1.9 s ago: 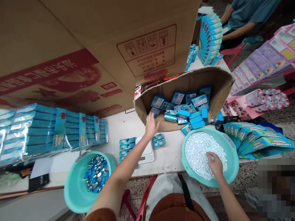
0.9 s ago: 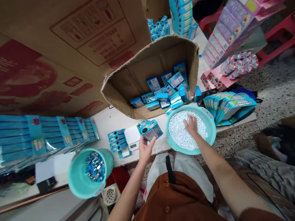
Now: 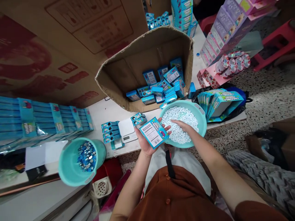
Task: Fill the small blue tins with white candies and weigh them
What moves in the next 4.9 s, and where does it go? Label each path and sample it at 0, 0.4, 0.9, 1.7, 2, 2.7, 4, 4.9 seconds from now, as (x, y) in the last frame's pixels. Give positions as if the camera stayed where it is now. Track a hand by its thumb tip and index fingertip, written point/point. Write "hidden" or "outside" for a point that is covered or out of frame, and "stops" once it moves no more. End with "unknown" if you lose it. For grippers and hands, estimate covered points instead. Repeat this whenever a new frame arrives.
small blue candy tin: (153, 133) (155, 136) (169, 133) (182, 130) (183, 130) (181, 128) (184, 130) (181, 126)
handful of white candies: hidden hidden (188, 122) (193, 123) (193, 122) (193, 121) (195, 125) (188, 124)
left hand: (143, 128)/(161, 121) (138, 128)/(161, 124) (171, 137)/(167, 129) (184, 135)/(182, 125) (185, 135)/(183, 125) (186, 133)/(181, 123) (187, 135)/(183, 125) (185, 132)/(180, 123)
right hand: (172, 120)/(172, 121) (174, 119)/(173, 122) (189, 115)/(187, 116) (198, 114)/(194, 118) (200, 112)/(195, 116) (199, 112)/(193, 116) (201, 113)/(195, 119) (199, 112)/(191, 119)

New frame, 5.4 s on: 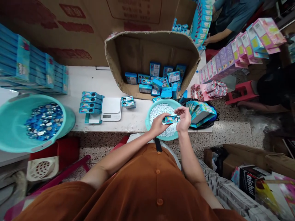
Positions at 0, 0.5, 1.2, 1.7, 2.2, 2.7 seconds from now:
small blue candy tin: (171, 120) (169, 118) (147, 122) (149, 121) (161, 123) (165, 123)
left hand: (172, 122)/(171, 115) (171, 124)/(169, 117) (150, 125)/(145, 120) (152, 125)/(147, 119) (162, 127)/(161, 120) (165, 127)/(166, 120)
right hand: (188, 107)/(179, 108) (187, 108)/(176, 107) (161, 112)/(161, 111) (160, 117)/(160, 121) (181, 110)/(179, 114) (184, 110)/(178, 114)

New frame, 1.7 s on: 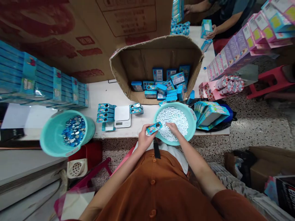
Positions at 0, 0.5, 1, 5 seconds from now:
small blue candy tin: (154, 128) (166, 129) (170, 129) (132, 127)
handful of white candies: hidden (183, 122) (181, 124) (178, 131)
left hand: (157, 132)/(152, 126) (167, 134)/(165, 126) (170, 133)/(171, 126) (134, 125)/(132, 131)
right hand: (166, 122)/(168, 126) (186, 115)/(184, 119) (188, 115)/(183, 120) (180, 124)/(181, 125)

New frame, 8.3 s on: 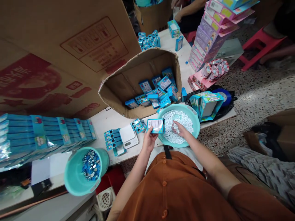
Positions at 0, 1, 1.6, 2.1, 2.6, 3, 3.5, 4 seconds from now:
small blue candy tin: (156, 126) (170, 129) (175, 130) (176, 131) (175, 131) (175, 130) stops
handful of white candies: hidden (186, 121) (182, 125) (182, 127) (181, 127) stops
left hand: (153, 127)/(153, 125) (169, 136)/(168, 128) (173, 135)/(176, 128) (174, 136)/(175, 129) (175, 136)/(175, 129) (174, 135)/(175, 128) (176, 133)/(175, 127) (176, 133)/(175, 126)

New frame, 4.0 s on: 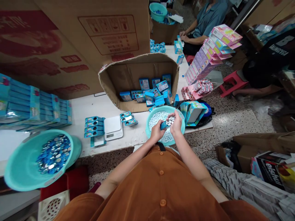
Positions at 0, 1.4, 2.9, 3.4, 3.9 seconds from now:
small blue candy tin: (164, 125) (164, 124) (150, 121) (160, 129) (162, 137)
left hand: (165, 129)/(165, 123) (165, 128)/(165, 122) (143, 116)/(152, 114) (164, 126)/(161, 120) (159, 124)/(163, 126)
right hand: (176, 111)/(171, 115) (179, 113)/(166, 115) (158, 133)/(160, 130) (168, 123)/(165, 125) (171, 123)/(171, 123)

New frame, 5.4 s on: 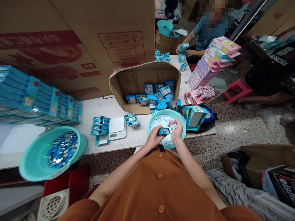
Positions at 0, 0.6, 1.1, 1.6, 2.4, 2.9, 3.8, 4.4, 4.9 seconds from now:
small blue candy tin: (164, 131) (163, 130) (163, 128) (165, 129) (153, 134) (152, 132) (159, 133) stops
left hand: (167, 135)/(164, 129) (165, 133)/(163, 127) (166, 132)/(162, 126) (167, 133)/(163, 127) (156, 138)/(150, 132) (154, 136)/(148, 130) (161, 136)/(161, 130) stops
right hand: (177, 119)/(173, 123) (177, 116)/(173, 120) (177, 114)/(172, 118) (183, 114)/(173, 117) (166, 130)/(168, 131) (161, 132)/(163, 135) (175, 117)/(172, 122) stops

